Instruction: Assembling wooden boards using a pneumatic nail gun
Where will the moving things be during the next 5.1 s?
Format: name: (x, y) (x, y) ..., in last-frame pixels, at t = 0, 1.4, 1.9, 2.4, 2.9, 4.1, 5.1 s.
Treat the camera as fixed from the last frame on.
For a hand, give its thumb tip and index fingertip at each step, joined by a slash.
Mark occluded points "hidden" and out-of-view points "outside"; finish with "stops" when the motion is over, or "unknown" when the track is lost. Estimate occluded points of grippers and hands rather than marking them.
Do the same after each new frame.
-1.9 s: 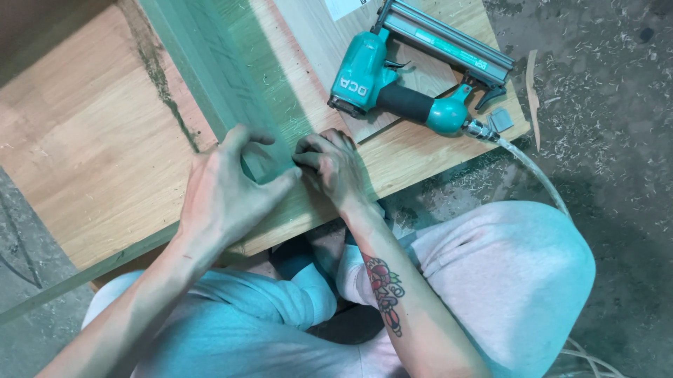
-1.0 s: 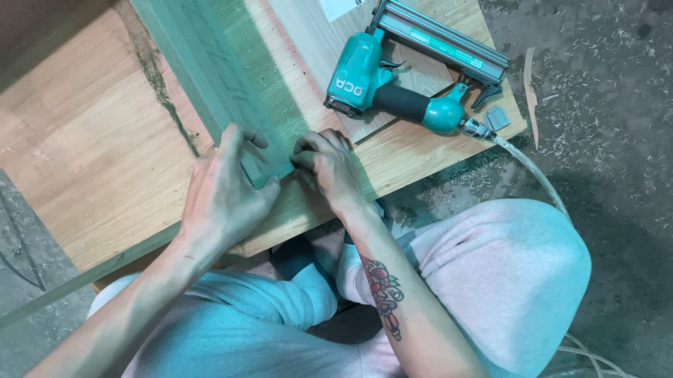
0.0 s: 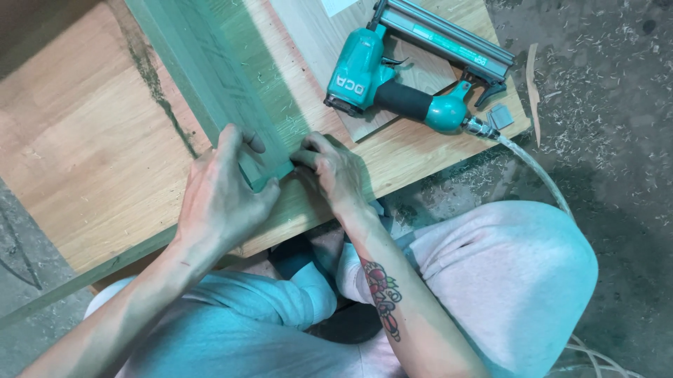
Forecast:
left hand: (271, 186)/(259, 150) (266, 178)/(250, 148) (268, 175)/(249, 124) (266, 170)/(248, 115) (268, 171)/(244, 116) (290, 179)/(281, 162) (287, 179)/(276, 163)
right hand: (293, 161)/(291, 155) (286, 163)/(288, 161) (290, 157)/(291, 145) (284, 161)/(284, 151) (292, 162)/(290, 155) (313, 149)/(294, 158) (315, 152)/(302, 163)

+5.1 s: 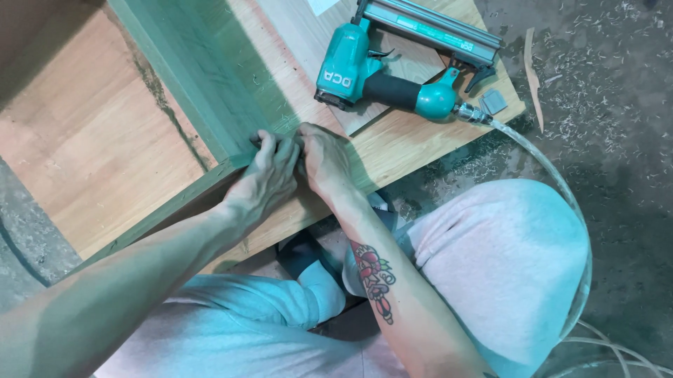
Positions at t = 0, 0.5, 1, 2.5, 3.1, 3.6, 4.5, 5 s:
left hand: (277, 170)/(267, 156) (277, 171)/(268, 159) (283, 162)/(285, 147) (226, 120)/(207, 116) (221, 125)/(207, 118) (262, 172)/(186, 102) (250, 155)/(200, 108) (253, 166)/(208, 111)
right hand: (303, 142)/(292, 154) (311, 149)/(291, 136) (285, 167)/(293, 166) (245, 161)/(269, 158) (243, 160)/(262, 161) (258, 186)/(269, 165) (275, 166)/(275, 147) (279, 164)/(273, 147)

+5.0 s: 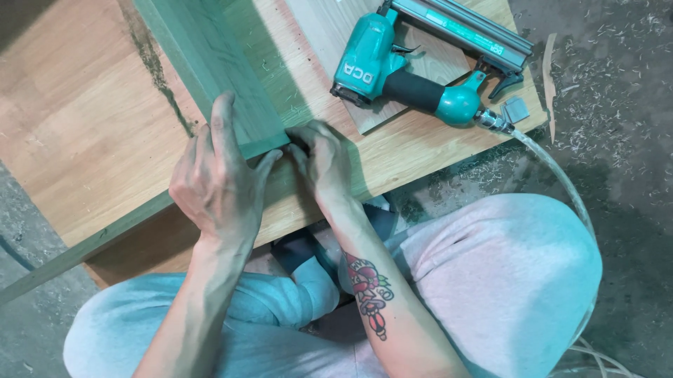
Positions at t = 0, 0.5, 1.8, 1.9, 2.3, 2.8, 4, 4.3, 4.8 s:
teal pneumatic nail gun: (426, 63) (426, 63) (413, 61) (414, 59) (390, 151) (376, 152) stops
left hand: (268, 154)/(226, 94) (268, 149)/(226, 94) (264, 145)/(222, 99) (264, 147)/(221, 99) (266, 148)/(224, 104) (284, 139)/(246, 98) (285, 143)/(255, 100) stops
right hand: (293, 151)/(287, 133) (291, 148)/(289, 133) (389, 102)/(410, 31) (393, 99)/(405, 41) (391, 173)/(362, 151) (373, 185)/(351, 162) stops

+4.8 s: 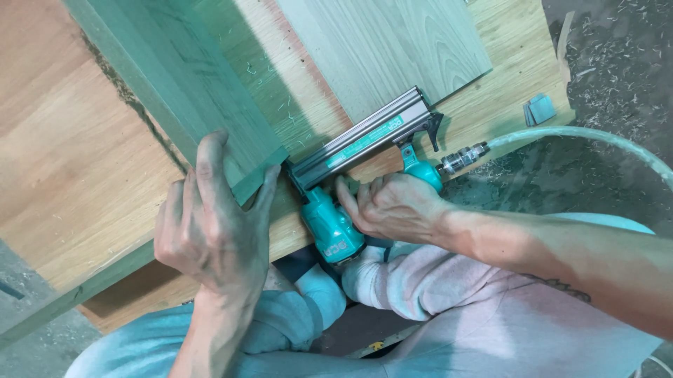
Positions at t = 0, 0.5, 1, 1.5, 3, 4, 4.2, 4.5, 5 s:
teal pneumatic nail gun: (365, 172) (365, 171) (364, 172) (361, 171) (351, 158) (349, 159) (349, 160) (341, 164) (341, 162)
left hand: (259, 165)/(215, 132) (259, 163)/(216, 131) (257, 164)/(214, 132) (241, 171)/(205, 112) (226, 157)/(197, 91) (206, 162)/(200, 85) stops
right hand: (362, 193)/(342, 171) (364, 191)/(349, 170) (359, 192)/(341, 170) (358, 195)/(332, 171) (346, 178)/(338, 162) (342, 179)/(333, 161) (341, 181)/(336, 166) (340, 185)/(316, 162) (338, 186)/(318, 163)

